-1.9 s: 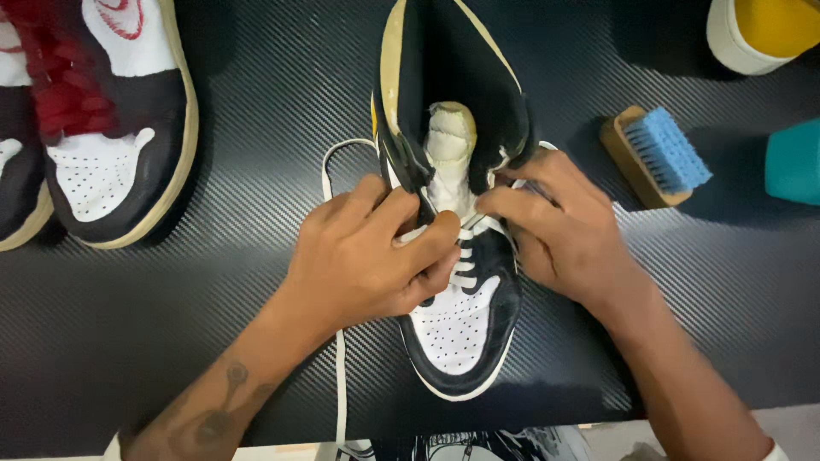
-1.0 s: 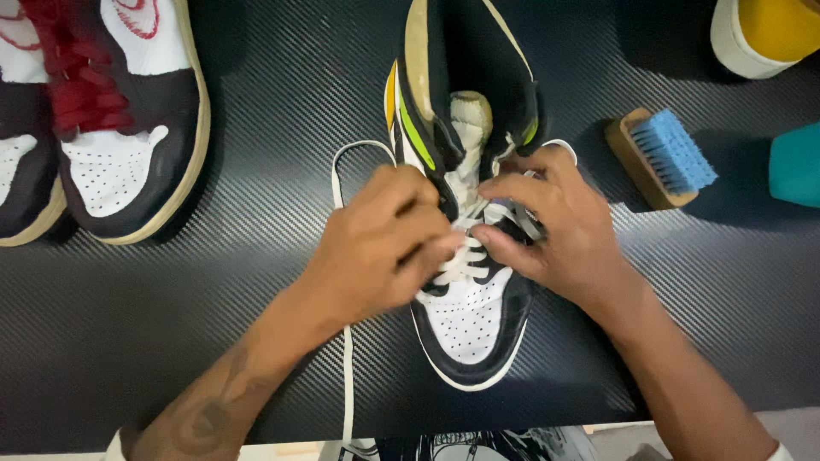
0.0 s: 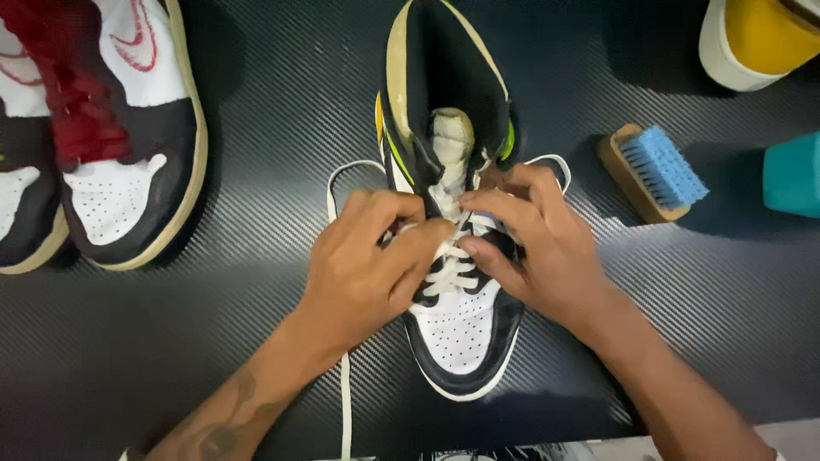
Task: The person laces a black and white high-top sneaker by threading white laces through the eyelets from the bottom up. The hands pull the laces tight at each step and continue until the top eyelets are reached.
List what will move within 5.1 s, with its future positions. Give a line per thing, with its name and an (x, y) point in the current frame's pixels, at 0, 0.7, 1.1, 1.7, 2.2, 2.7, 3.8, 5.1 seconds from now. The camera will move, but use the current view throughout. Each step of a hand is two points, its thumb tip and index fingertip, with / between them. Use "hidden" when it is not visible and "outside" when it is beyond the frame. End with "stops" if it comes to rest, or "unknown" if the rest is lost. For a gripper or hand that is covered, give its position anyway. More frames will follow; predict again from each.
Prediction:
left hand: (429, 223)/(446, 230) (394, 223)/(390, 243) (435, 234)/(442, 218) (416, 231)/(414, 226) (457, 245)/(445, 197) (370, 217)/(378, 218) (451, 260)/(439, 213) (435, 221)/(438, 226)

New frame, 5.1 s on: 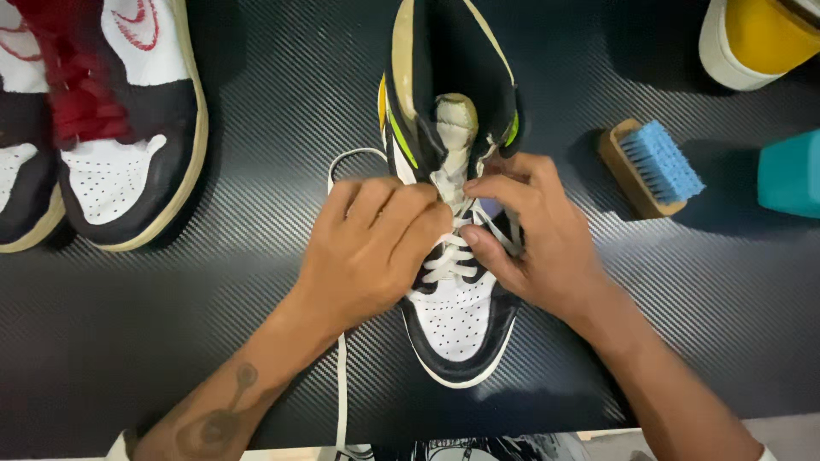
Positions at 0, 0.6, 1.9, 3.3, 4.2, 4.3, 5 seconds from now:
white shoelace: (448, 245) (448, 238) (445, 236) (432, 242) (449, 243) stops
left hand: (437, 206)/(440, 212) (401, 222)/(407, 225) (347, 181)/(342, 210) (396, 207)/(411, 211) (440, 211)/(439, 195) (442, 214)/(435, 199) (423, 227)/(435, 195)

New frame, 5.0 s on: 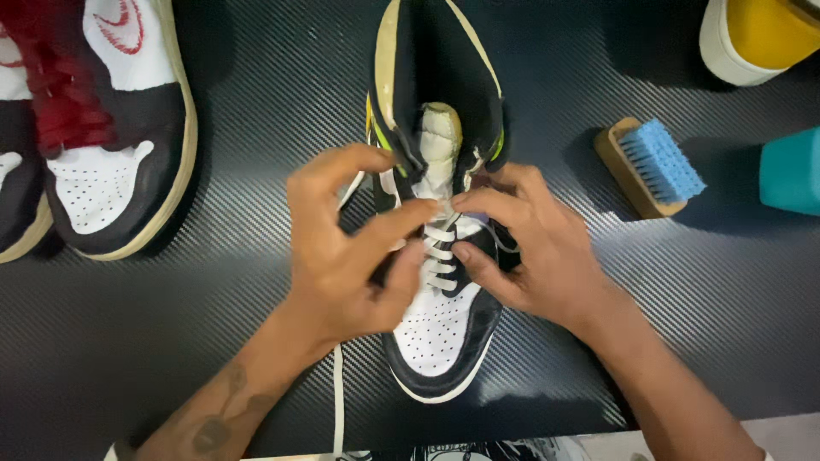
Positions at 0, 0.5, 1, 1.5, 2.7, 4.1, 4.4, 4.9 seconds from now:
left hand: (415, 237)/(427, 203) (422, 224)/(424, 214) (437, 237)/(430, 192) (404, 264)/(408, 251) (434, 235)/(430, 201) (413, 225)/(427, 218) (381, 216)/(399, 222) (386, 200)/(393, 213)

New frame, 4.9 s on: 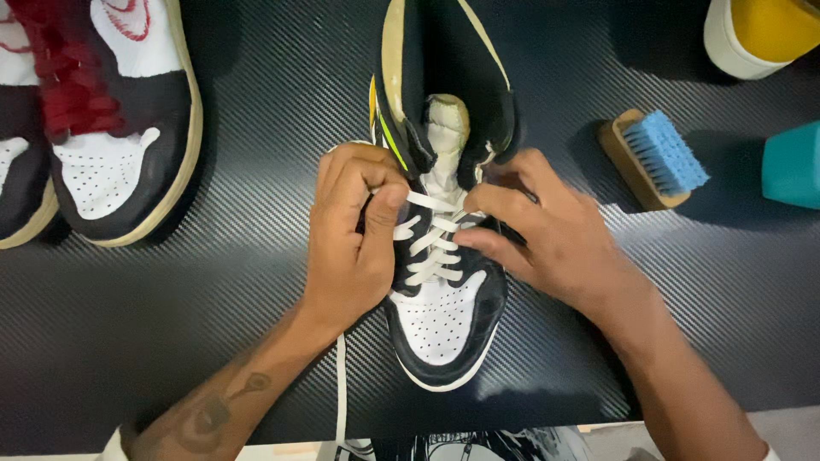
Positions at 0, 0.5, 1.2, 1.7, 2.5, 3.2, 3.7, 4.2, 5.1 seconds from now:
left hand: (394, 183)/(401, 198) (378, 171)/(390, 192) (293, 152)/(331, 167) (405, 203)/(443, 184) (400, 208)/(417, 200) (403, 210)/(420, 203) (399, 205)/(425, 202) stops
right hand: (462, 244)/(469, 196) (473, 212)/(472, 195) (481, 203)/(478, 191) (470, 212)/(468, 189) (480, 237)/(477, 251) (506, 230)/(505, 255) (468, 232)/(460, 225) (440, 249)/(467, 210) (490, 209)/(482, 210)

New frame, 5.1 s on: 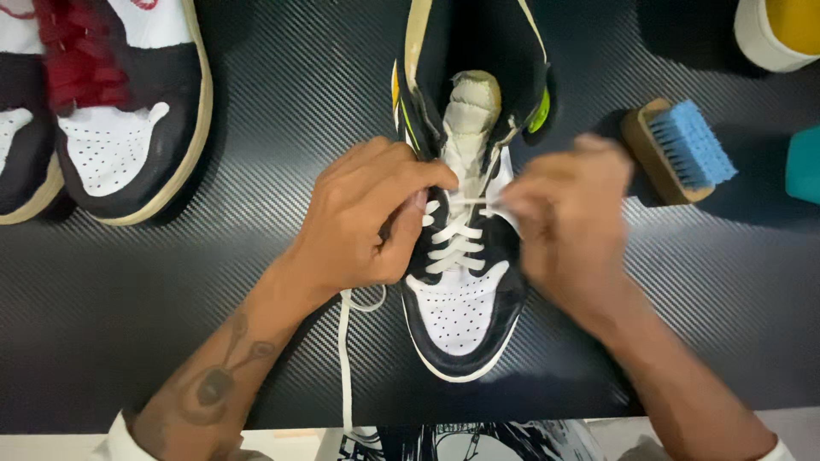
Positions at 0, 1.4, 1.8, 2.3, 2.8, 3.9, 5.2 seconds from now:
right hand: (513, 198)/(502, 200) (501, 207)/(500, 211) (512, 207)/(525, 172) (589, 162)/(582, 175) (468, 216)/(468, 208) (544, 196)/(532, 203) (484, 210)/(482, 183)

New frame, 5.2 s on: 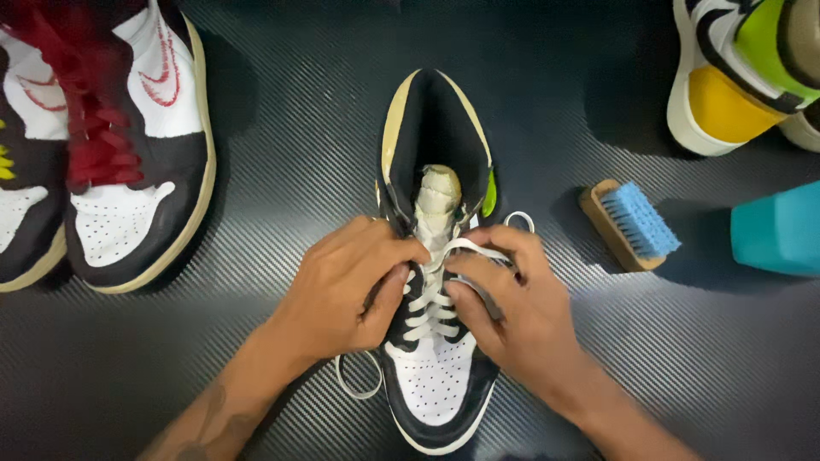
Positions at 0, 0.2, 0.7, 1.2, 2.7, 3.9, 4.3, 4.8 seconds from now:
black and white high-top sneaker: (437, 261) (435, 261) (432, 261) (434, 261) (431, 248) (441, 241) (446, 236) (448, 239)
white shoelace: (433, 297) (432, 299) (431, 299) (430, 301) (428, 301) (452, 293) (449, 298) (436, 297)
left hand: (405, 264)/(420, 260) (403, 263)/(419, 259) (400, 263)/(416, 260) (401, 263)/(417, 259) (399, 265)/(417, 256) (443, 295)/(427, 281) (434, 289)/(430, 272) (423, 293)/(417, 299)
right hand: (454, 284)/(452, 259) (460, 278)/(466, 253) (501, 259)/(499, 255) (457, 275)/(453, 260) (458, 278)/(456, 266) (505, 269)/(475, 261) (517, 237)/(481, 243) (507, 255)/(471, 245)

